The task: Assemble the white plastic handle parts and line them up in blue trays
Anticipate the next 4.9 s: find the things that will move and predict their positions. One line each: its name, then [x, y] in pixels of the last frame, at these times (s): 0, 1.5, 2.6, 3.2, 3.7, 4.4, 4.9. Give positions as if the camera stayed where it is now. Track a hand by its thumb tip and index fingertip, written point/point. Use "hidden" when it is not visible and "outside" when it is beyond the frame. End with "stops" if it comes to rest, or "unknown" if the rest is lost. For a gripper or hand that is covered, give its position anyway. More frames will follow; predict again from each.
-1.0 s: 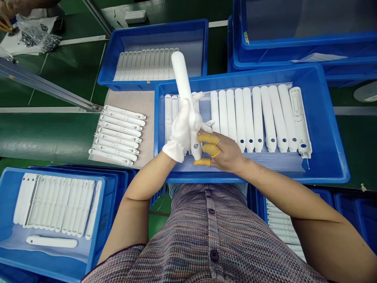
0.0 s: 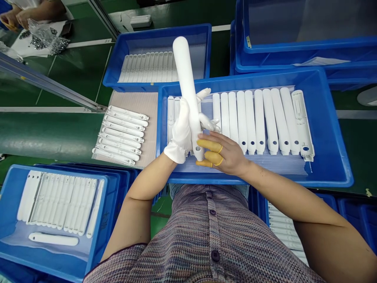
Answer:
white plastic handle shell: [188, 97] [197, 103] [207, 124] [211, 118] stops
white plastic handle shell: [217, 116] [217, 116] [217, 116] [217, 116] [229, 115] [210, 99] [212, 103]
white plastic handle shell: [225, 119] [225, 119] [225, 119] [225, 119] [239, 116] [224, 100] [230, 105]
left hand: [181, 94]/[208, 90] [183, 95]/[214, 94] [200, 129]/[205, 117] [207, 117]/[209, 113] [226, 134]/[224, 137] [229, 144]/[224, 149] [214, 118]/[212, 102]
right hand: [196, 161]/[204, 159] [208, 143]/[209, 140] [205, 132]/[204, 128] [216, 153]/[208, 140] [214, 157]/[202, 138] [226, 120]/[222, 96] [234, 112]/[221, 102]

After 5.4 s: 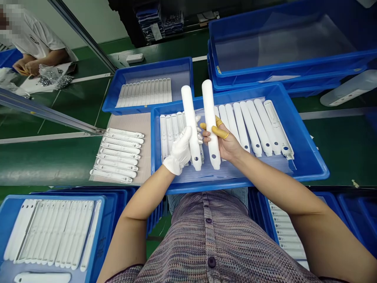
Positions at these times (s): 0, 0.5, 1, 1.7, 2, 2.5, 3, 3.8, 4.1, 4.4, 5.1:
white plastic handle shell: [191, 127] [189, 126] [203, 127] [189, 128] [185, 126] [183, 129] [202, 137] [198, 139] stops
white plastic handle shell: [211, 124] [203, 124] [238, 83] [207, 120] [211, 120] [205, 132] [212, 125] [195, 137] [211, 131] [212, 136] [208, 135]
left hand: [189, 124]/[198, 123] [192, 125]/[194, 128] [208, 138]/[206, 123] [197, 133]/[202, 119] [192, 126]/[200, 124] [186, 123]/[170, 106] [210, 124]/[207, 125] [182, 98]/[195, 106] [196, 116]/[196, 104] [201, 138]/[204, 123] [208, 139]/[208, 127]
right hand: [210, 127]/[209, 118] [203, 139]/[199, 120] [207, 134]/[230, 96] [206, 138]/[202, 123] [211, 133]/[206, 114] [207, 137]/[199, 123] [214, 138]/[207, 122] [208, 147]/[197, 136] [212, 137]/[207, 121] [214, 135]/[210, 127] [225, 164]/[216, 151]

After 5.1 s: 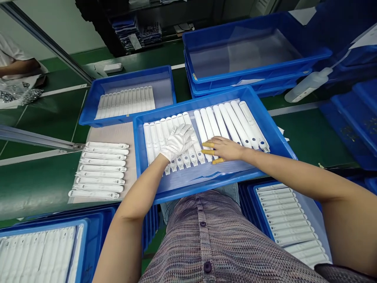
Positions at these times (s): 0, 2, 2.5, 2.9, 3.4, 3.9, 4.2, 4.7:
white plastic handle shell: [202, 134] [182, 123] [174, 123] [181, 130] [180, 133] [176, 133] [175, 134] [182, 141]
white plastic handle shell: [209, 131] [195, 124] [200, 121] [195, 127] [197, 127] [191, 126] [189, 126] [204, 137]
left hand: [194, 142]/[193, 130] [203, 157]/[208, 157] [175, 127]/[180, 123] [181, 129]/[184, 124] [176, 128]/[187, 127] [182, 134]/[183, 137] [180, 139]/[190, 144] [186, 131]/[182, 134]
right hand: [212, 164]/[203, 153] [193, 131]/[190, 106] [200, 123]/[192, 119] [196, 127]/[192, 126] [198, 122]/[193, 122] [191, 138]/[189, 123] [192, 142]/[187, 127] [204, 136]/[199, 126]

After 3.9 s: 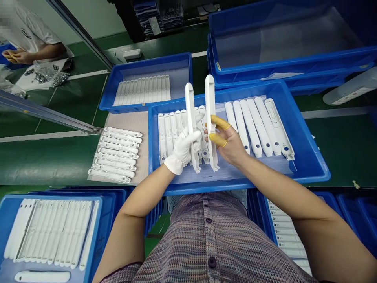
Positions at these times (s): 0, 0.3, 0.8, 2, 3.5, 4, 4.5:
white plastic handle shell: [192, 127] [191, 129] [196, 137] [216, 133] [216, 132] [232, 111] [229, 116]
white plastic handle shell: [211, 123] [209, 122] [219, 134] [226, 133] [223, 130] [242, 102] [237, 113]
pair of white plastic handle shells: [237, 128] [237, 128] [237, 128] [237, 128] [178, 116] [179, 120] [175, 118]
left hand: [199, 130]/[200, 132] [197, 136]/[206, 142] [203, 126]/[198, 130] [219, 149]/[222, 139] [191, 130]/[193, 126] [190, 131]/[194, 127] [183, 128]/[186, 124]
right hand: [209, 135]/[208, 118] [208, 139]/[205, 123] [219, 133]/[215, 122] [234, 162]/[224, 145] [221, 138]/[220, 131] [235, 112]/[237, 120] [229, 128]/[226, 123]

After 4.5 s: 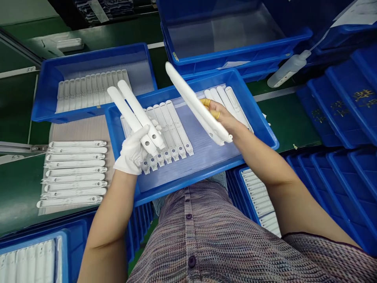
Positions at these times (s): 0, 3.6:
white plastic handle shell: [194, 106] [188, 126]
white plastic handle shell: [201, 103] [194, 124]

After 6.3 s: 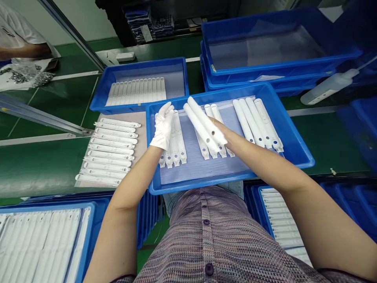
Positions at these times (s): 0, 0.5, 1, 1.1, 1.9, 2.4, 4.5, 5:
white plastic handle shell: [207, 122] [216, 120] [202, 130] [199, 132] [193, 129] stops
white plastic handle shell: [201, 128] [206, 127] [195, 131] [193, 132] [184, 132] stops
white plastic handle shell: [244, 123] [244, 123] [244, 123] [244, 123] [244, 123] [243, 125] [216, 114] [210, 112]
white plastic handle shell: [252, 123] [252, 123] [252, 123] [252, 123] [252, 123] [251, 124] [228, 115] [228, 111]
left hand: [172, 109]/[171, 102] [177, 113]/[176, 107] [175, 115]/[171, 107] [177, 117]/[173, 109] [192, 142]/[188, 128] [200, 135]/[197, 121] [220, 151]/[220, 146] [217, 160]/[224, 151]
right hand: [195, 125]/[193, 123] [199, 130]/[201, 127] unknown

